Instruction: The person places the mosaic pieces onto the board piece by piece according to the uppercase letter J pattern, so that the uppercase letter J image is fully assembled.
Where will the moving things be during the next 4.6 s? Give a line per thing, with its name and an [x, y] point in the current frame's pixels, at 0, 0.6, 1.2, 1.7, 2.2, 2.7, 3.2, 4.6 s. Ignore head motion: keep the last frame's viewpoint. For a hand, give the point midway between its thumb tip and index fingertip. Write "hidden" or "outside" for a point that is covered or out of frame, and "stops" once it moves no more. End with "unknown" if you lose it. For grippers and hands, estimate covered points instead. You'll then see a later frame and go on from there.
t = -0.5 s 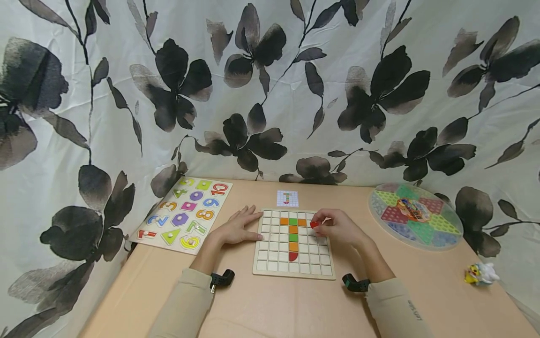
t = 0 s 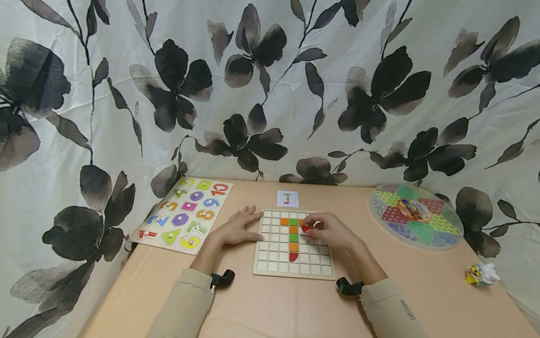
red mosaic piece: [306, 228] [298, 232] [290, 239] [286, 245] [284, 250] [283, 251] [283, 253] [284, 256]
right hand: [302, 231] [292, 236] [286, 242] [282, 248] [280, 255] [279, 257] stops

